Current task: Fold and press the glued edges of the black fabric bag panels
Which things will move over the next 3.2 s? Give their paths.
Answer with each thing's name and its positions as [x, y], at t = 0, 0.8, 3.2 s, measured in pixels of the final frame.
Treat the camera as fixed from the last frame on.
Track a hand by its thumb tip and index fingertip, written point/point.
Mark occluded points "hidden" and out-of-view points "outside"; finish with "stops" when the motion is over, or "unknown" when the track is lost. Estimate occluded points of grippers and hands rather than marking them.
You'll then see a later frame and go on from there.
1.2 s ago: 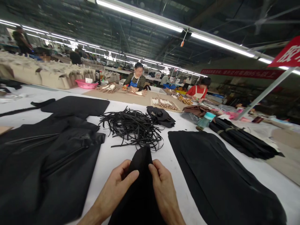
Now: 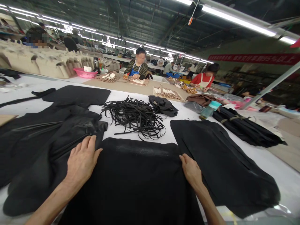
black fabric bag panel with slit: [137, 186] [141, 191] [148, 186]
left hand: [102, 147]/[98, 137] outside/[140, 188] [133, 156]/[131, 157]
right hand: [181, 156]/[181, 162] [162, 184]/[160, 169] [149, 157]/[151, 158]

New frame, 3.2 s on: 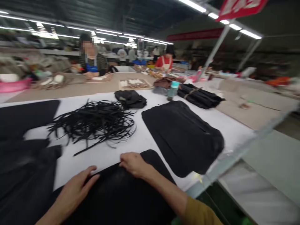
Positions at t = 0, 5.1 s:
black fabric bag panel with slit: [121, 199] [82, 223]
left hand: [96, 177]/[96, 178] [43, 199]/[58, 198]

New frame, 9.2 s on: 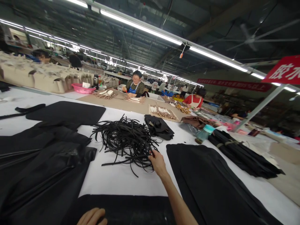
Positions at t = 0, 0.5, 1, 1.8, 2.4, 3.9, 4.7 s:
thin black fabric strip: hidden [149, 146] [144, 169] outside outside [130, 223] [129, 222]
right hand: [151, 156]/[149, 155] [153, 148]/[150, 149] [157, 169]/[152, 173] outside outside [166, 219]/outside [169, 221]/outside

